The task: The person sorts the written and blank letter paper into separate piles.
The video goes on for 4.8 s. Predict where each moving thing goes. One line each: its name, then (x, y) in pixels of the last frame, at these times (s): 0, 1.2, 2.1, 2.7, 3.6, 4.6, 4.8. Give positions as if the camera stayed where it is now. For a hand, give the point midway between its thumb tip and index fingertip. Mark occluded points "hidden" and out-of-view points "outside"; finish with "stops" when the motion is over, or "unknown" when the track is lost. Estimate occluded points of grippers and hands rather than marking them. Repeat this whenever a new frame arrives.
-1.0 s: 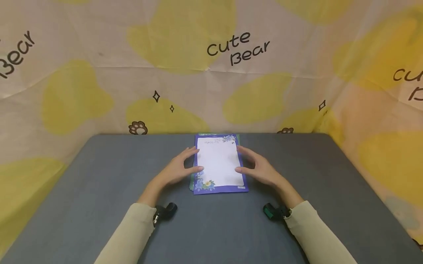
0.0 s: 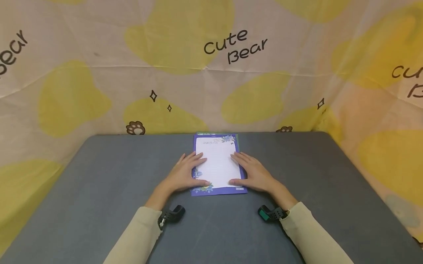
purple-bordered letter paper: (218, 164) (218, 164) (224, 164) (229, 159) (247, 146) (275, 151) (275, 155)
left hand: (205, 171) (205, 171) (210, 167) (199, 149) (223, 145) (252, 152) (252, 154)
right hand: (228, 169) (229, 171) (240, 149) (241, 148) (264, 138) (292, 144) (290, 148)

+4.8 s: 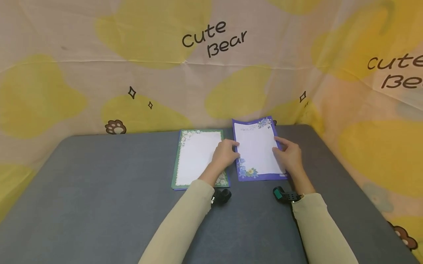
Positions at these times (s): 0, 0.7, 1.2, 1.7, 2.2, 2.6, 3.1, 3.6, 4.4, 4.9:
left hand: (237, 149) (237, 148) (219, 144) (193, 147) (193, 156) (194, 157) (195, 158) (194, 157) (190, 145) (181, 138)
right hand: (274, 142) (271, 148) (271, 148) (271, 148) (271, 147) (251, 143) (208, 159) (209, 155) (218, 143) (220, 141)

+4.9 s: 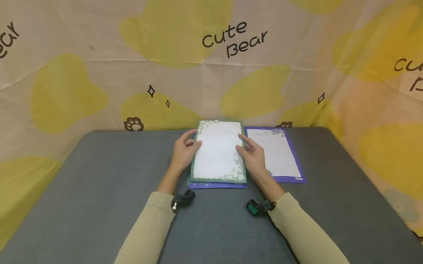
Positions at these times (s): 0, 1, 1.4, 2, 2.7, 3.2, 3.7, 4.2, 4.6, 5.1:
green-bordered letter paper: (219, 151) (211, 150) (193, 151) (166, 154) (161, 159) stops
purple-bordered letter paper: (217, 186) (217, 186) (217, 186) (217, 186) (217, 186) (217, 186) (217, 186) (217, 186) (218, 157) (218, 156)
left hand: (197, 137) (191, 142) (173, 142) (147, 146) (143, 151) (150, 150) (198, 155) (204, 160) (205, 157) (206, 152)
right hand: (235, 141) (228, 145) (213, 150) (186, 152) (180, 155) (203, 156) (224, 160) (224, 161) (228, 150) (233, 142)

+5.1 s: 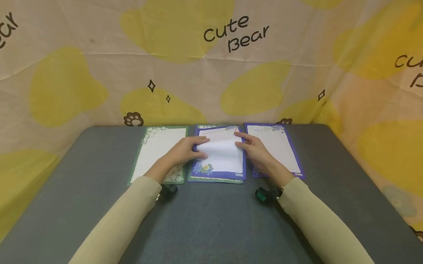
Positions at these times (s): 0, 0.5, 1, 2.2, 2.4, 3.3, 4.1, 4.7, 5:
purple-bordered letter paper: (219, 152) (226, 142) (234, 132) (273, 144) (272, 145) stops
left hand: (206, 147) (200, 130) (206, 123) (249, 139) (249, 141) (249, 142) (206, 143) (207, 150) (206, 152)
right hand: (233, 138) (239, 130) (250, 129) (284, 138) (285, 139) (282, 140) (229, 142) (223, 151) (222, 152)

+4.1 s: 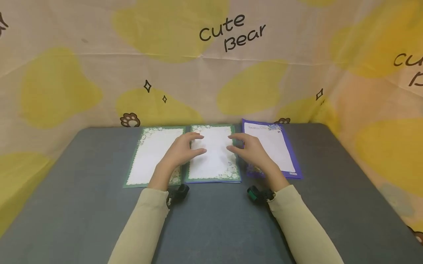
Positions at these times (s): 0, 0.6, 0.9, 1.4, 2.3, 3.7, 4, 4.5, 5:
green-bordered letter paper: (213, 153) (213, 153) (213, 153) (211, 151) (216, 149) (171, 144) (159, 147) (156, 153) (155, 154)
left hand: (203, 144) (204, 151) (203, 152) (202, 149) (200, 140) (151, 140) (139, 143) (136, 149) (137, 152)
right hand: (226, 143) (220, 152) (220, 153) (225, 142) (231, 135) (190, 139) (178, 144) (172, 148) (176, 146)

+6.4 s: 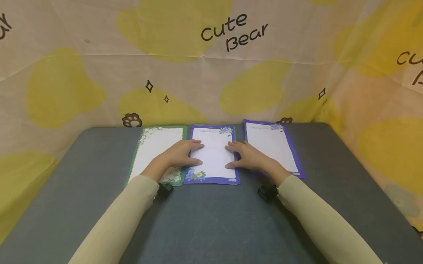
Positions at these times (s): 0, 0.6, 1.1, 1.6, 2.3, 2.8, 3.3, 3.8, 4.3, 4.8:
purple-bordered letter paper: (212, 153) (213, 155) (219, 153) (228, 144) (248, 140) (262, 140) (268, 140) (270, 146) stops
left hand: (200, 154) (202, 150) (204, 149) (199, 126) (224, 131) (238, 133) (244, 134) (245, 142) (243, 137) (213, 154)
right hand: (222, 156) (232, 138) (231, 136) (241, 127) (265, 129) (278, 131) (283, 133) (283, 141) (277, 144) (232, 155)

